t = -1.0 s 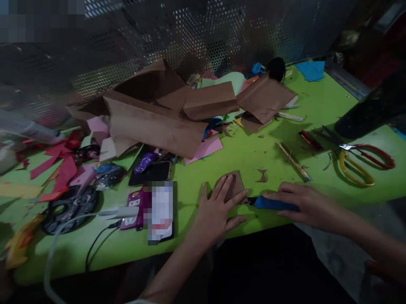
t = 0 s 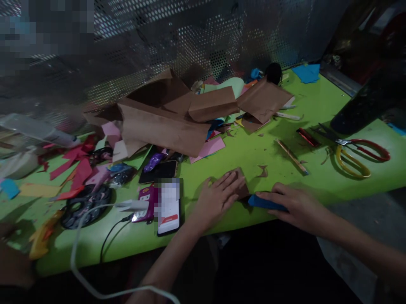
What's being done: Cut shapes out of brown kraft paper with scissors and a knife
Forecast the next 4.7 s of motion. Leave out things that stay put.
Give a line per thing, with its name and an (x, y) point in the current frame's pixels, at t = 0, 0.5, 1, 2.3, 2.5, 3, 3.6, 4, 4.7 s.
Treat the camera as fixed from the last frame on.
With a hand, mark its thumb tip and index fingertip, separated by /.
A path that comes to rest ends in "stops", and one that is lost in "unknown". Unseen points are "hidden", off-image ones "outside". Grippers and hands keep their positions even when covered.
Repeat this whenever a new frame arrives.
blue utility knife: (264, 203) (260, 205) (255, 205) (251, 213) (269, 213) (277, 204) (271, 199) (264, 203) (253, 210)
left hand: (238, 197)/(245, 180) (232, 194)/(243, 182) (233, 194)/(243, 183) (234, 195)/(243, 183) (232, 193)/(242, 180) (232, 192)/(232, 166) (227, 187)/(228, 163) (225, 184)/(231, 169) (228, 185)/(240, 174)
right hand: (271, 208)/(256, 195) (270, 211)/(256, 198) (266, 213)/(251, 200) (263, 222)/(249, 208) (278, 220)/(265, 204) (285, 212)/(274, 195) (280, 208)/(268, 191) (273, 211)/(261, 195) (263, 217)/(250, 203)

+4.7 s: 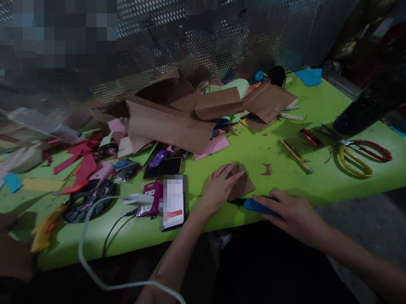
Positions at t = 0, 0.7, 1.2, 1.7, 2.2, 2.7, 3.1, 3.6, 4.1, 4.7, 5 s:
blue utility knife: (258, 207) (284, 198) (274, 185) (270, 200) (260, 208) (258, 224) (268, 161) (243, 139) (265, 139) stops
small brown kraft paper piece: (241, 182) (238, 183) (239, 184) (239, 183) (244, 185) (243, 185) (239, 183) (237, 187) (236, 138) (242, 134) (242, 137)
left hand: (232, 182)/(244, 172) (231, 182)/(233, 157) (229, 183)/(235, 171) (229, 183)/(240, 174) (238, 190)/(248, 178) (236, 190)/(248, 178) (238, 187)/(239, 163) (233, 179)/(230, 174) (218, 129)/(219, 129) (233, 131)/(234, 130) (238, 134)/(237, 133)
right hand: (267, 214)/(254, 199) (291, 205)/(279, 189) (282, 191)/(272, 178) (279, 206)/(266, 192) (269, 216)/(257, 200) (269, 227)/(254, 213) (274, 169)/(264, 155) (251, 146)/(244, 136) (239, 131)/(247, 134) (248, 128)/(251, 131) (258, 131)/(258, 134)

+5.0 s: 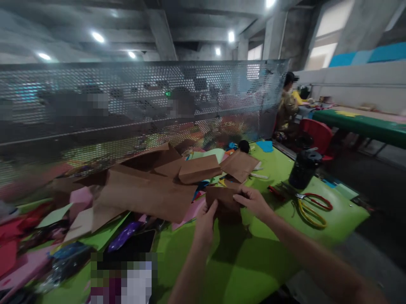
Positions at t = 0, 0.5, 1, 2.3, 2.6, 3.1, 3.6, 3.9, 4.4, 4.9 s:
red and yellow scissors: (307, 203) (304, 203) hidden (271, 246) (272, 243) (271, 243) (271, 242) (273, 242) (269, 241) (269, 238)
small brown kraft paper piece: (223, 202) (222, 207) (220, 207) (220, 207) (224, 209) (225, 208) (226, 212) (231, 215) (231, 215) (235, 217)
left hand: (219, 201)/(219, 197) (224, 205)/(218, 198) (218, 204)/(213, 198) (215, 202)/(214, 199) (220, 207)/(221, 201) (221, 208)/(222, 199) (222, 210)/(224, 203) (227, 212)/(229, 208) (228, 213)/(229, 210) (232, 215)/(234, 212)
right hand: (235, 196)/(236, 197) (316, 213)/(302, 197) unknown

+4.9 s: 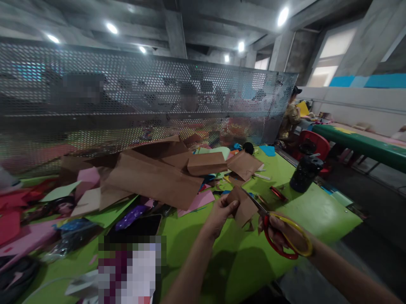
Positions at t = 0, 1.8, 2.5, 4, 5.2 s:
red and yellow scissors: (275, 225) (287, 233) (286, 233) (263, 195) (253, 200)
small brown kraft paper piece: (242, 206) hidden (246, 218) (237, 208) (237, 212)
right hand: (269, 216)/(260, 230) (286, 231)/(271, 240) (281, 226)/(269, 239) (254, 192)/(253, 194) (248, 204)/(245, 194)

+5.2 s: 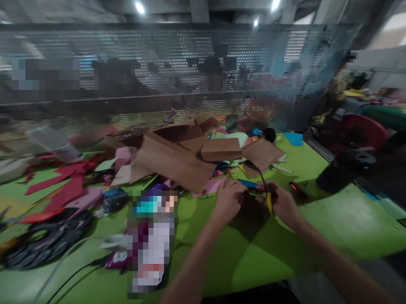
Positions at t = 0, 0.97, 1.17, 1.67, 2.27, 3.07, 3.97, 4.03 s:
red and yellow scissors: (267, 194) (269, 206) (269, 209) stops
small brown kraft paper piece: (248, 203) (226, 183) (223, 182) (222, 182) (230, 185) (228, 186) (241, 194) (242, 194)
left hand: (240, 195)/(248, 195) (228, 179)/(223, 177) (223, 178)/(219, 176) (222, 177)/(217, 177) (234, 182)/(231, 178) (232, 183)/(230, 180) (243, 192)/(238, 196) (244, 193)/(238, 196)

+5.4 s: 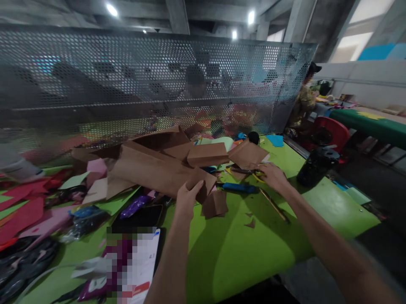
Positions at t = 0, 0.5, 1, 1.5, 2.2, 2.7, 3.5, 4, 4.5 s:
small brown kraft paper piece: (201, 183) (212, 187) (233, 180) (226, 183) (231, 200) (231, 195) (244, 225) (243, 232) (232, 232)
left hand: (205, 181)/(201, 178) (215, 186)/(212, 185) (212, 189)/(208, 184) (228, 188)/(227, 188) (232, 202)/(233, 198) (229, 196)/(229, 193) (239, 231)/(247, 225) (245, 253)/(245, 236) (231, 261)/(234, 237)
right hand: (263, 176)/(254, 169) (232, 184)/(229, 181) (236, 180)/(238, 177) (231, 195)/(229, 196) (242, 197)/(242, 194) (239, 189)/(237, 185) (237, 200)/(231, 196) (271, 182)/(268, 181) (304, 272)/(302, 277)

